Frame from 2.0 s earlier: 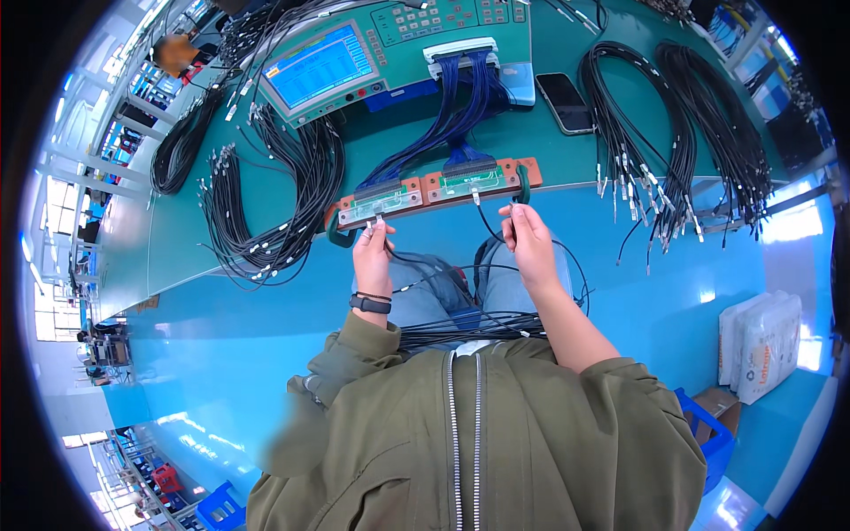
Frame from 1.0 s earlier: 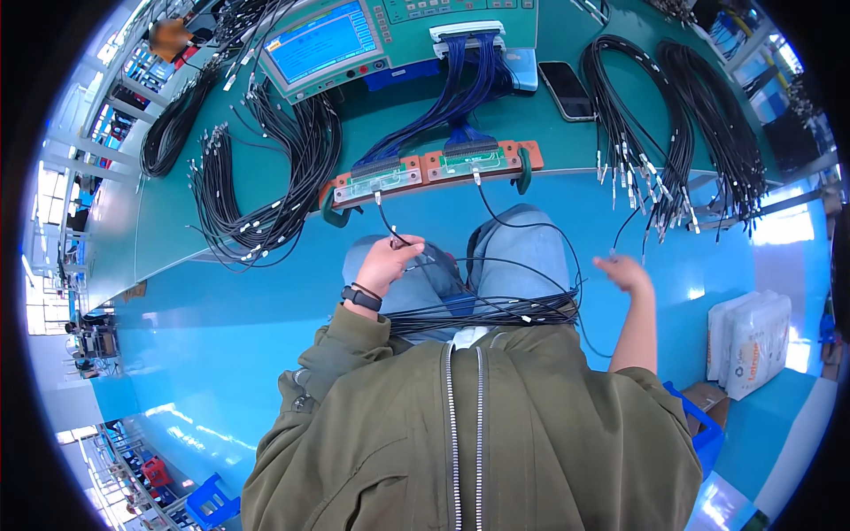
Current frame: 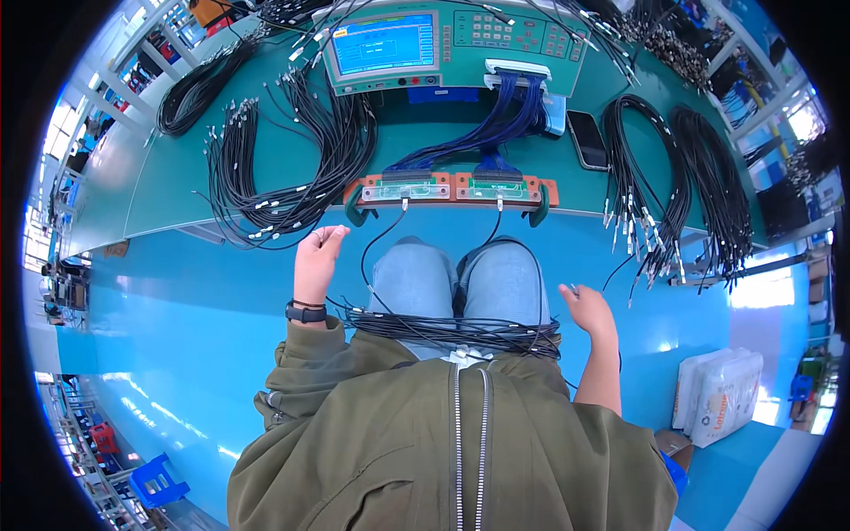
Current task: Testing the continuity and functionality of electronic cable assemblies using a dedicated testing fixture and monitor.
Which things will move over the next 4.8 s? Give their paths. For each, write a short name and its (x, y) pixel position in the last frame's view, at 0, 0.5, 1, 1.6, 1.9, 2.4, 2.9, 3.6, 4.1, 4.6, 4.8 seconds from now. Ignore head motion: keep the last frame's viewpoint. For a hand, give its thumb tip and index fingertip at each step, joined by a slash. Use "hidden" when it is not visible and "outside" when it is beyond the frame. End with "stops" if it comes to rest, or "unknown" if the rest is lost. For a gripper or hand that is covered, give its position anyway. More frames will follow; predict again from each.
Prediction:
black cable with metal plugs: (471, 327) (471, 327) (489, 327) (501, 328) (516, 333) (785, 174) hidden outside hidden hidden hidden
black cable with metal plugs: hidden hidden hidden hidden hidden (376, 354) (386, 316) (398, 195) (415, 84) (566, 359) (527, 352)
left hand: (342, 232)/(348, 233) (377, 211)/(382, 223) (405, 207)/(412, 220) (434, 234)/(447, 237) (382, 220)/(404, 209) (222, 332)/(231, 328) (278, 292)/(291, 297) (278, 290)/(292, 286) (191, 262)/(203, 264) (353, 284)/(360, 293) (353, 305)/(358, 315)
right hand: (563, 293)/(575, 306) (535, 236)/(535, 253) (504, 205)/(496, 218) (467, 251)/(464, 254) (494, 226)/(492, 220) (796, 242)/(793, 229) unknown

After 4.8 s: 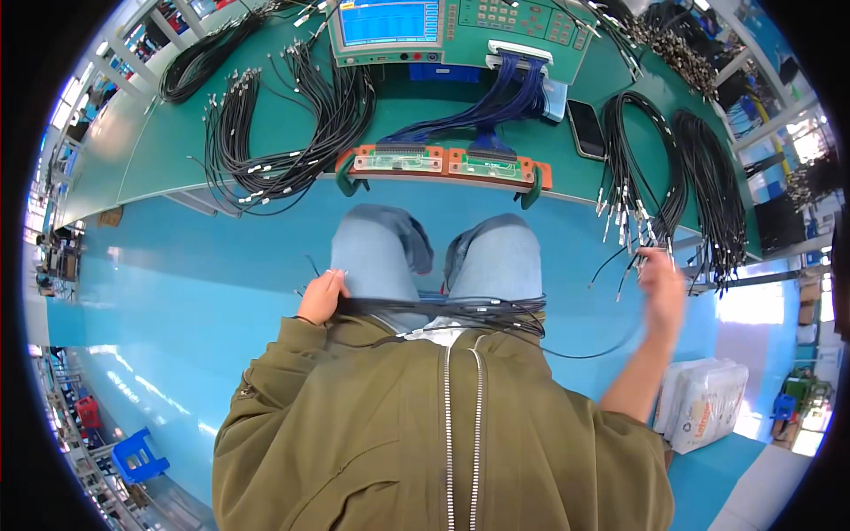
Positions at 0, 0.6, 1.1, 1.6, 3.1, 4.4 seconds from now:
black cable with metal plugs: (511, 335) (478, 308) (473, 300) (470, 294) (460, 290) (460, 290)
black cable with metal plugs: hidden hidden hidden hidden (403, 313) (443, 318)
left hand: (338, 276)/(343, 287) (382, 182)/(387, 195) (392, 190)/(400, 199) (395, 186)/(404, 194) (219, 254)/(218, 248) (356, 178)/(368, 182)
right hand: (661, 259)/(647, 250) (493, 196)/(482, 203) (496, 193)/(484, 199) (498, 190)/(485, 198) (611, 219)/(616, 228) (509, 193)/(498, 202)

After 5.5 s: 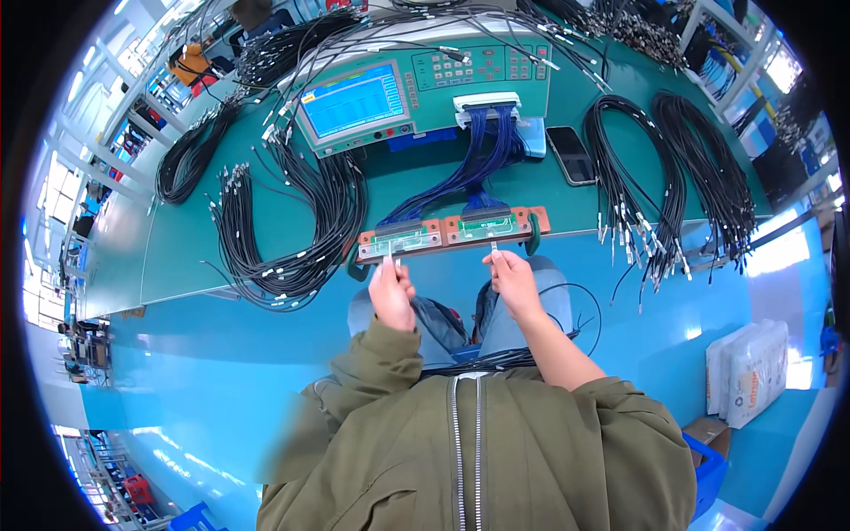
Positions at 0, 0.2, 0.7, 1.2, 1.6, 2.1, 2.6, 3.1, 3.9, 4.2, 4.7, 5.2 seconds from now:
black cable with metal plugs: (505, 361) (502, 362) (501, 358) (498, 358) (501, 353) (500, 354) (452, 374) hidden hidden hidden hidden hidden
black cable with metal plugs: hidden hidden hidden hidden hidden hidden hidden (306, 297) (353, 323) (293, 354) (318, 301) (290, 367)
loose black cables with white labels: hidden hidden hidden hidden hidden hidden hidden hidden hidden hidden (334, 264) (362, 269)
left hand: (387, 260)/(400, 271) (388, 276)/(402, 284) (398, 269)/(410, 273) (401, 271)/(410, 274) (401, 270)/(409, 273) (399, 264)/(408, 267) (297, 373)/(298, 365) (257, 286)/(276, 296) (377, 327)/(379, 345) (324, 332)/(334, 333) (264, 307)/(267, 296) (209, 416)/(231, 430)

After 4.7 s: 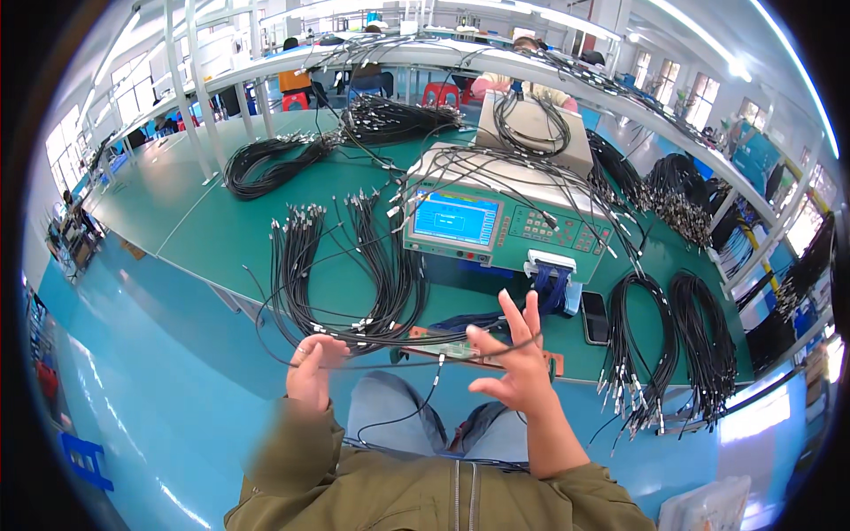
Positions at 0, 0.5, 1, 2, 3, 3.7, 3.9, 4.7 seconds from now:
black cable with metal plugs: (432, 455) (432, 455) (432, 455) (432, 455) (457, 457) stops
black cable with metal plugs: (385, 365) (391, 408) (439, 443) (461, 412) (462, 395) (466, 388) stops
loose black cables with white labels: (398, 341) (424, 350) stops
left hand: (319, 345)/(326, 339) (239, 412)/(259, 434) (214, 386)/(221, 384) (401, 374)/(407, 381) (435, 356)/(441, 368) (434, 362)/(437, 373) (438, 361)/(441, 371) (432, 365)/(438, 372)
right hand: (463, 389)/(468, 337) (651, 321)/(648, 306) (677, 405)/(675, 398) (550, 384)/(539, 385) (507, 389)/(497, 396) (514, 379)/(505, 386) stops

